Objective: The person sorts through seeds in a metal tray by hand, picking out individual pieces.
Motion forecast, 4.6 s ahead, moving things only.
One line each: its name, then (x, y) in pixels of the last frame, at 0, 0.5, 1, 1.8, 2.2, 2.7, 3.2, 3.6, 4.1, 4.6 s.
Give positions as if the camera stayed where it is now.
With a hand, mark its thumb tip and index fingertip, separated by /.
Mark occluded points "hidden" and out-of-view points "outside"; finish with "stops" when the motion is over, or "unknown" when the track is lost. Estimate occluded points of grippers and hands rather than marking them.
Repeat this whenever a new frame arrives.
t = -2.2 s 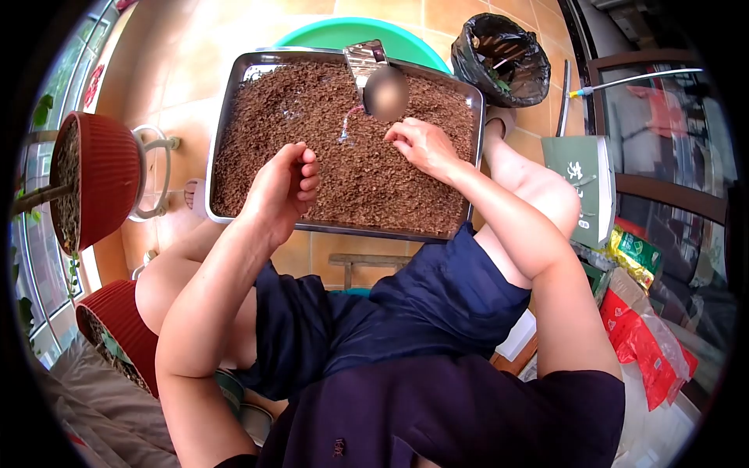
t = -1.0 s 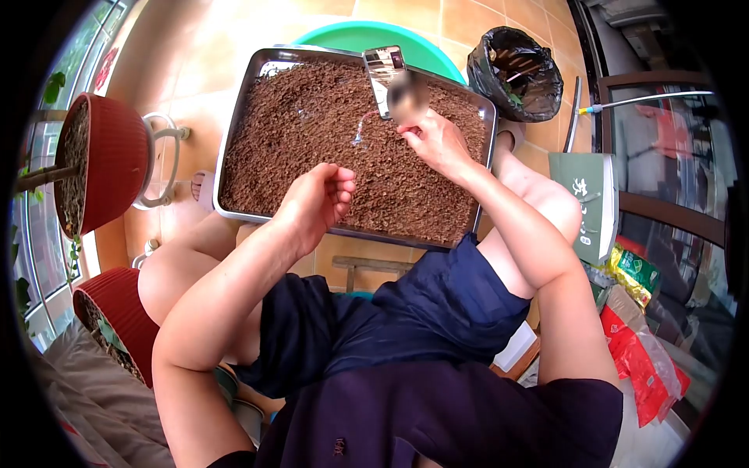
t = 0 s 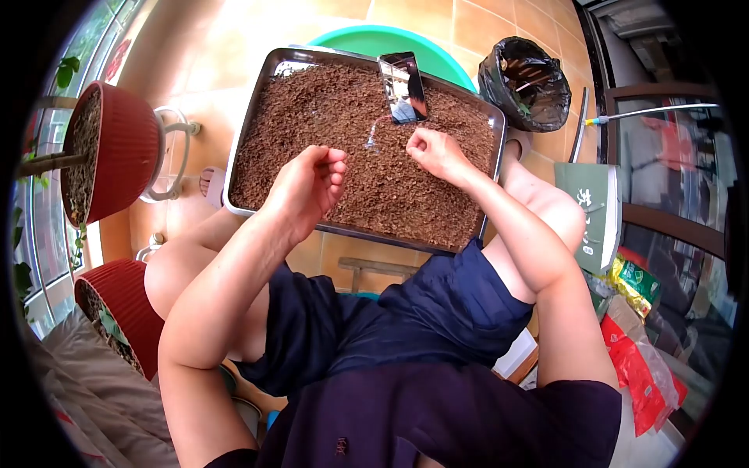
small brown seed: hidden hidden (349, 170) (385, 169) hidden hidden hidden hidden hidden hidden
left hand: (325, 149)/(340, 158) (303, 144)/(317, 150) (347, 174)/(352, 176) (361, 184)/(360, 199) (341, 176)/(356, 186) (216, 122)/(218, 132) (239, 121)/(240, 134) (304, 127)/(308, 138) (298, 122)/(306, 131) (288, 122)/(297, 132)
right hand: (411, 151)/(414, 149) (391, 162)/(391, 158) (349, 164)/(347, 163) (386, 159)/(386, 161) (346, 189)/(353, 182) (324, 127)/(327, 122) (386, 167)/(388, 169) (404, 171)/(405, 165) (356, 172)/(352, 168) (348, 176)/(350, 172)

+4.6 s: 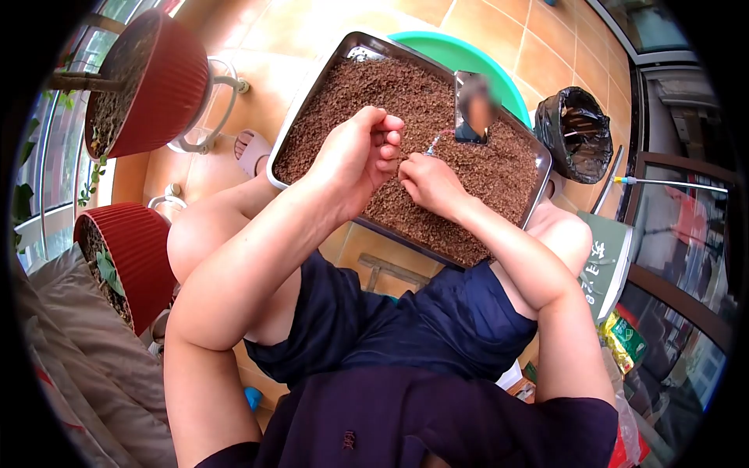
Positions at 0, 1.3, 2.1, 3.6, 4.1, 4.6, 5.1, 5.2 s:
left hand: (384, 114)/(394, 127) (441, 183)/(437, 190) (409, 128)/(419, 125) (369, 105)/(369, 117) (395, 126)/(398, 137) (391, 127)/(394, 139) (430, 175)/(446, 185) (435, 176)/(452, 185)
right hand: (407, 180)/(409, 176) (449, 195)/(457, 194) (452, 204)/(463, 186) (435, 168)/(438, 166) (462, 178)/(464, 177) (461, 185)/(463, 181) (476, 187)/(471, 189) (473, 189)/(470, 189)

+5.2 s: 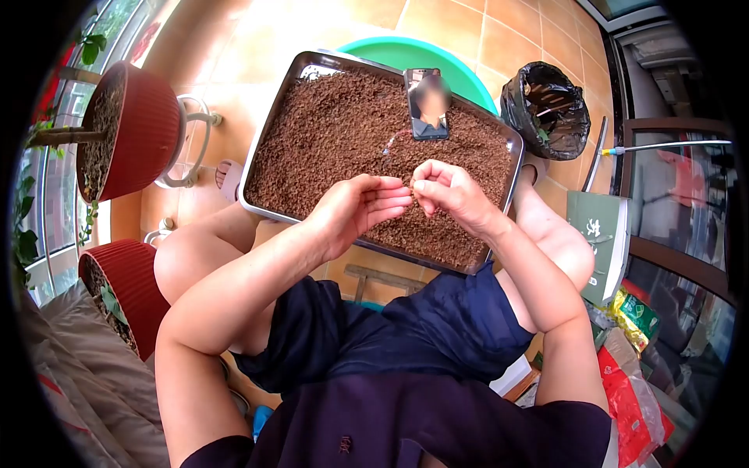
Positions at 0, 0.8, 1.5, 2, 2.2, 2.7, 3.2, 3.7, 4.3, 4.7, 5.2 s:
small brown seed: (412, 187) (398, 203) (415, 198) (400, 216) (399, 209) hidden hidden hidden hidden hidden hidden
left hand: (378, 179)/(399, 185) (393, 194)/(395, 201) (374, 167)/(376, 188) (402, 208)/(398, 222) (397, 202)/(399, 213) (393, 190)/(392, 195) (368, 180)/(372, 172) (337, 157)/(346, 154) (341, 164)/(346, 162) stops
right hand: (417, 185)/(416, 186) (402, 215)/(408, 204) (422, 194)/(420, 195) (403, 221)/(406, 213) (403, 215)/(406, 205) (414, 214)/(411, 213) (471, 142)/(473, 133) (472, 166)/(470, 162) (449, 180)/(451, 177) (428, 193)/(433, 185) (427, 180)/(428, 181)

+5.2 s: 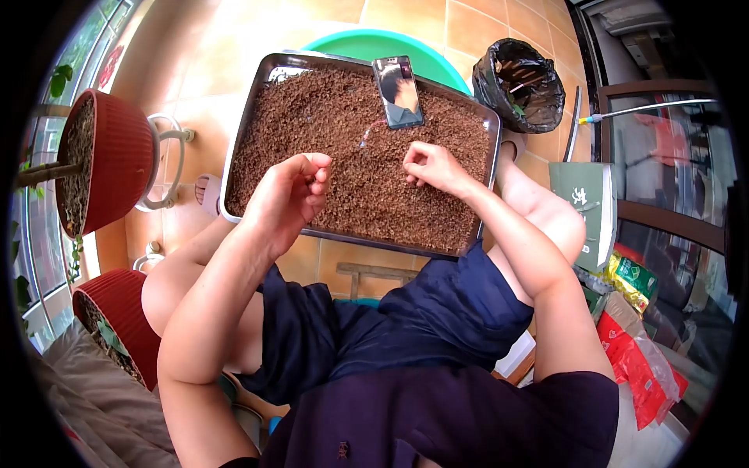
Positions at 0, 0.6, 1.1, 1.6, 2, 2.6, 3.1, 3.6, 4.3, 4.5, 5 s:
small brown seed: hidden hidden hidden hidden hidden hidden (407, 185) (387, 195) hidden hidden hidden
left hand: (316, 166)/(324, 163) (339, 165)/(346, 162) (333, 168)/(341, 165) (338, 167)/(349, 168) (338, 173)/(350, 169) (348, 176)/(358, 173) (367, 185)/(375, 186) (383, 189)/(381, 206) (355, 184)/(372, 193) (344, 174)/(348, 188) (331, 173)/(335, 187)
right hand: (407, 168)/(409, 169) (423, 189)/(426, 184) (414, 206)/(416, 203) (410, 183)/(414, 182) (407, 207)/(408, 201) (405, 208)/(408, 202) (415, 178)/(415, 182) (399, 191)/(398, 192) (370, 212)/(370, 207) (425, 146)/(424, 144) (429, 153)/(432, 156)

